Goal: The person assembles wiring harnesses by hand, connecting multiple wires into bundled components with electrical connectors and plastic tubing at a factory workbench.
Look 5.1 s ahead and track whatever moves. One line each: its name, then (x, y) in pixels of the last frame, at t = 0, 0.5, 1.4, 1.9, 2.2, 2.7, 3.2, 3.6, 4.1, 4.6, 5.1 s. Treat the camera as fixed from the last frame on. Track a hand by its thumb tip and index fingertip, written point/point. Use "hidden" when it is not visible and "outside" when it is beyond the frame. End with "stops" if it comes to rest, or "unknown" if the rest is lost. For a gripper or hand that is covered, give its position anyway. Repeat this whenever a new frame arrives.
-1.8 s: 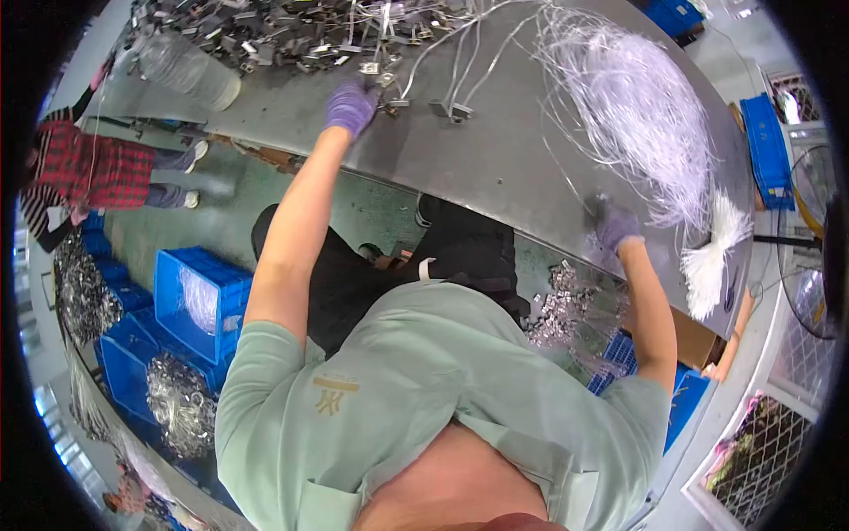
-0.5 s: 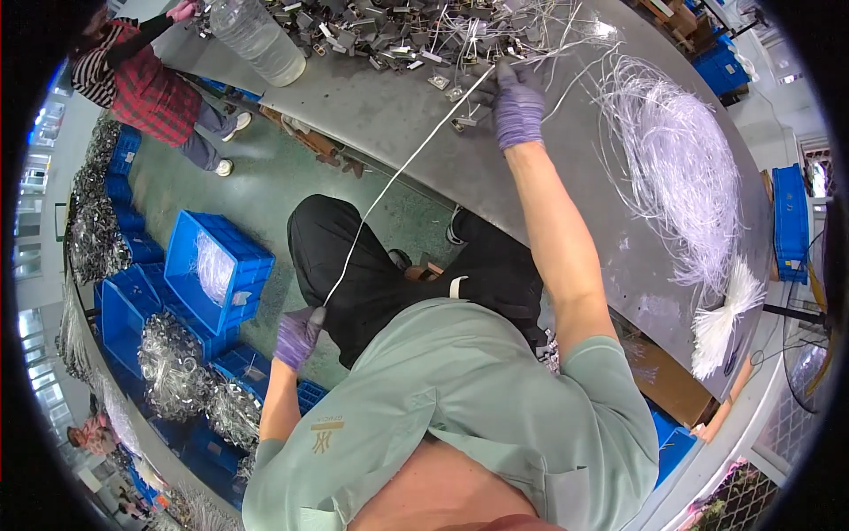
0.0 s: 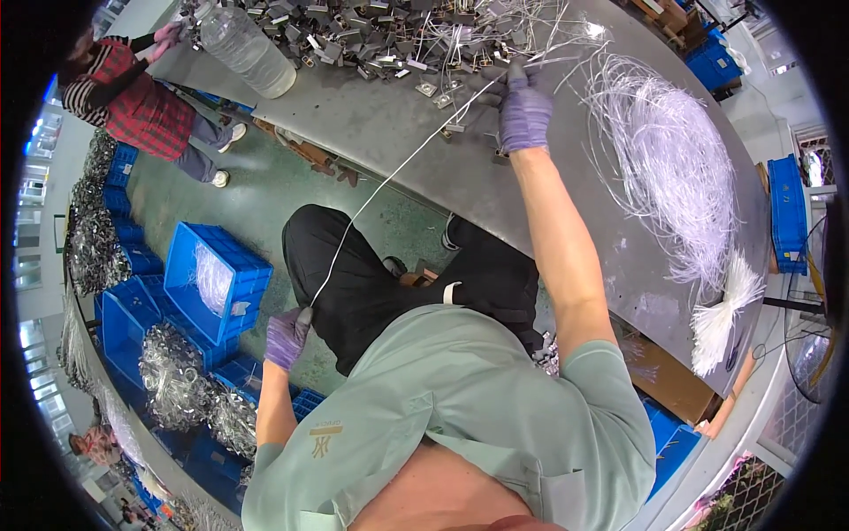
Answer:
white wire with metal connector: (390, 178) (426, 169) (508, 69) (500, 81) stops
white wire with metal connector: hidden hidden hidden (448, 57) (428, 67) (440, 87) (445, 146) (330, 160) (463, 178) (501, 216) (507, 243)
clear plastic tube: (557, 48) (515, 86) (561, 50) hidden hidden hidden hidden hidden hidden hidden hidden
clear plastic tube: hidden hidden hidden hidden hidden hidden hidden hidden (649, 176) (624, 203) (618, 186)
left hand: (310, 312)/(302, 325) (348, 282)/(341, 307) (457, 125)/(451, 105) (442, 105)/(440, 98) (420, 115)/(417, 111) (410, 135)/(412, 141) (408, 222)/(405, 234) (296, 355)/(307, 362) (360, 309)/(354, 311) (382, 308)/(366, 313) (367, 312)/(352, 317)
right hand: (514, 60)/(507, 60) (436, 156)/(438, 160) (546, 164)/(542, 162) (641, 215)/(644, 217) (620, 188)/(628, 188) (645, 188)/(650, 185) (441, 81)/(434, 88) (484, 10)/(472, 16) (650, 186)/(649, 190) (617, 218)/(615, 219) (615, 190)/(609, 184)

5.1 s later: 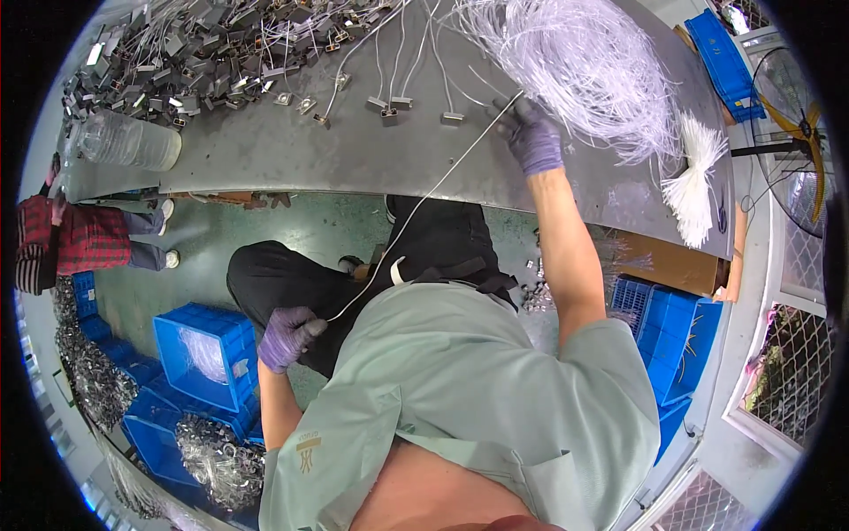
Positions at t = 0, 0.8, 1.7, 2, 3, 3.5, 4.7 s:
white wire with metal connector: (424, 199) (385, 195) (379, 151) (361, 136) (360, 107) (367, 142) (436, 61)
clear plastic tube: (523, 93) (530, 83) outside (447, 16) (369, 50) (381, 47) hidden
left hand: (324, 325)/(315, 335) (284, 331)/(284, 345) (304, 319)/(311, 322) (309, 300)/(319, 305) (315, 240)/(328, 257) (325, 241)/(340, 234) (289, 222)/(281, 206)
right hand: (521, 98)/(513, 95) (512, 95)/(505, 92) outside outside (347, 172)/(350, 175) (362, 122)/(363, 124) (527, 90)/(541, 80)

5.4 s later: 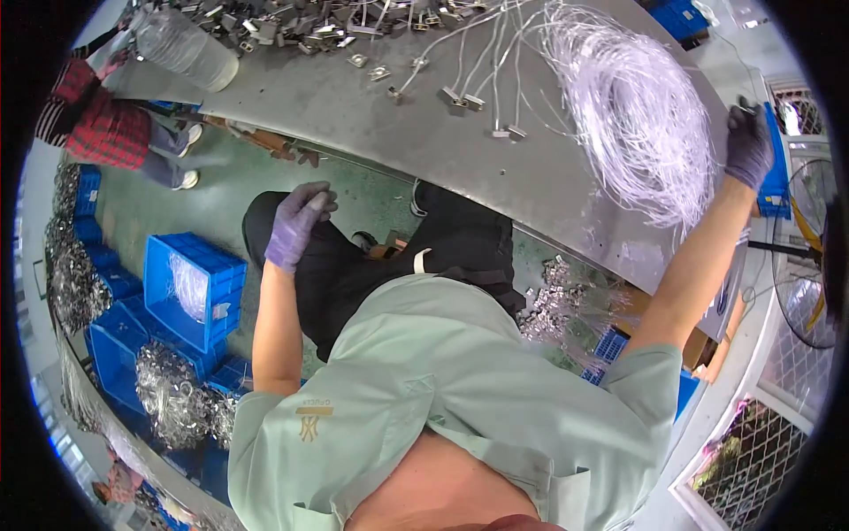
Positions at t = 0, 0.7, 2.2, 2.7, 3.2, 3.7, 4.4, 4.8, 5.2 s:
white wire with metal connector: hidden (375, 28) (349, 162) (372, 135) (379, 126) (413, 84) (436, 73) (458, 49) (507, 28)
clear plastic tube: (734, 60) (565, 124) (493, 7) (449, 35) (412, 48) (439, 41) (461, 27) (483, 6) outside
clear plastic tube: hidden hidden hidden hidden hidden hidden (598, 118) (671, 112) (640, 140)
left hand: (320, 196)/(324, 187) (368, 69)/(368, 65) (285, 309)/(286, 319) (308, 272)/(309, 290) (320, 201)/(331, 217) (318, 141)/(332, 134) (370, 175)/(356, 148) (412, 132)/(415, 116) (435, 130)/(440, 123)
right hand: (749, 104)/(738, 94) (544, 137)/(536, 130) (458, 27)/(447, 25) (391, 109)/(395, 114) (370, 146)/(371, 144) (400, 110)/(400, 111) (606, 133)/(600, 124) (681, 118)/(675, 116) (649, 154)/(638, 154)

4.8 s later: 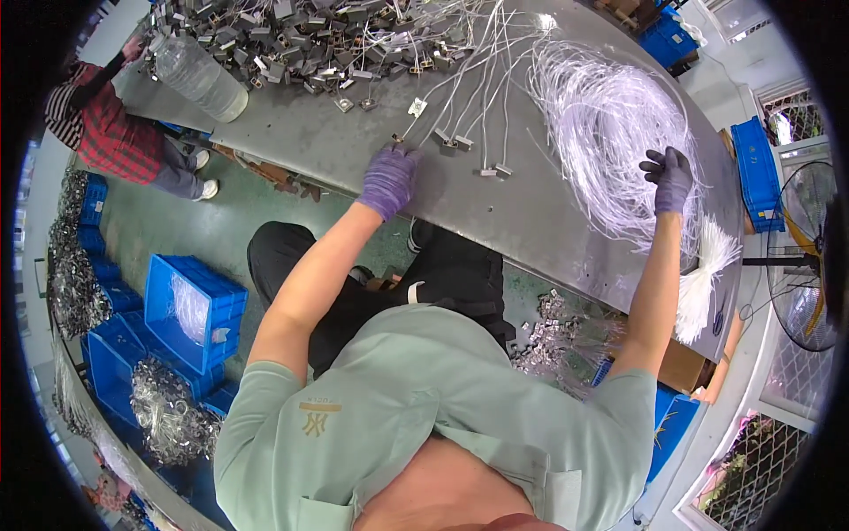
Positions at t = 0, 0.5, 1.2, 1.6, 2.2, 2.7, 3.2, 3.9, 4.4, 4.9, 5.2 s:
white wire with metal connector: (454, 93) (500, 72) (506, 126) stops
white wire with metal connector: hidden hidden (416, 42) (390, 73) (339, 175) (344, 186) (356, 189) (391, 152) (393, 160) (398, 153) (401, 161)
clear plastic tube: (478, 50) (536, 25) hidden hidden hidden hidden hidden hidden hidden hidden hidden
clear plastic tube: (657, 143) (627, 173) (579, 171) (537, 133) (452, 73) (490, 53) (506, 59) (466, 69) (481, 74) (444, 88) (443, 95)
left hand: (412, 170)/(415, 155) (433, 169)/(437, 163) (420, 79)/(416, 75) (383, 118)/(392, 124) (296, 324)/(308, 325) (280, 316)/(291, 316) (288, 313)/(297, 313) (323, 259)/(334, 266) (318, 249)/(333, 232) (345, 239)/(344, 223) (339, 244)/(341, 234)
right hand: (667, 148)/(662, 147) (635, 186)/(626, 187) (585, 191)/(582, 188) (503, 168)/(497, 164) (388, 74)/(383, 74) (453, 56)/(447, 54) (472, 57)/(465, 60) (404, 126)/(405, 135) (398, 145)/(403, 153) (370, 186)/(373, 188) (397, 151)/(400, 152)

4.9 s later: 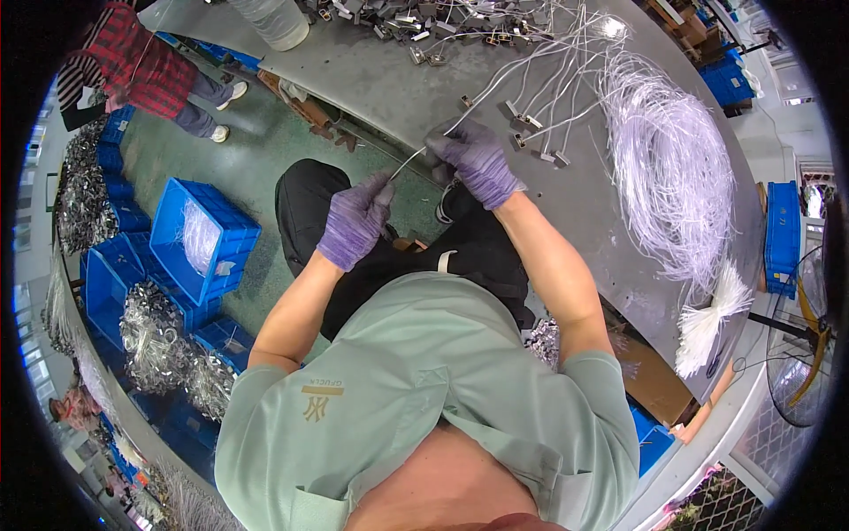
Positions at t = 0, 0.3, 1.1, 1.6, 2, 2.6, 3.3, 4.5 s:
white wire with metal connector: (464, 115) (466, 124) (535, 82) (535, 82) (535, 82) (535, 82) hidden hidden
white wire with metal connector: hidden hidden hidden hidden hidden hidden (441, 19) (417, 128)
clear plastic tube: hidden hidden hidden (642, 177) (656, 168) (611, 141) (555, 135) (595, 60)
left hand: (390, 190)/(392, 173) (385, 193)/(387, 184) (374, 157)/(374, 139) (299, 188)/(304, 178) (300, 183)/(307, 175) (325, 187)/(330, 178) (425, 63)/(422, 49) (295, 227)/(292, 207)
right hand: (432, 140)/(432, 143) (469, 112)/(468, 114) (612, 110)/(612, 108) (640, 178)/(644, 178) (656, 168)/(655, 168) (616, 141)/(612, 143) (528, 177)/(523, 176) (582, 71)/(577, 68)

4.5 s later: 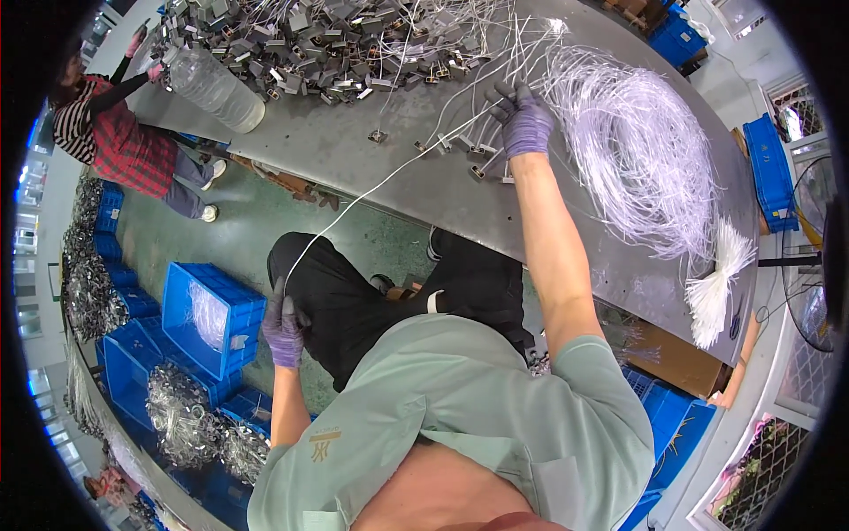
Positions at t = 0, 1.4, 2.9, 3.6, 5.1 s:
white wire with metal connector: (375, 187) (455, 101) (447, 93) stops
white wire with metal connector: hidden (403, 68) (379, 76) (339, 176) (378, 177)
clear plastic tube: (531, 69) (492, 72) hidden hidden hidden
clear plastic tube: hidden hidden (565, 176) (533, 124) (519, 76)
left hand: (289, 299)/(283, 280) (408, 144)/(394, 117) (354, 145)/(352, 138) (309, 311)/(320, 328) (308, 310)/(310, 328)
right hand: (520, 84)/(516, 82) (448, 127)/(452, 121) (564, 169)/(561, 169) (496, 156)/(497, 155) (492, 81)/(482, 83)

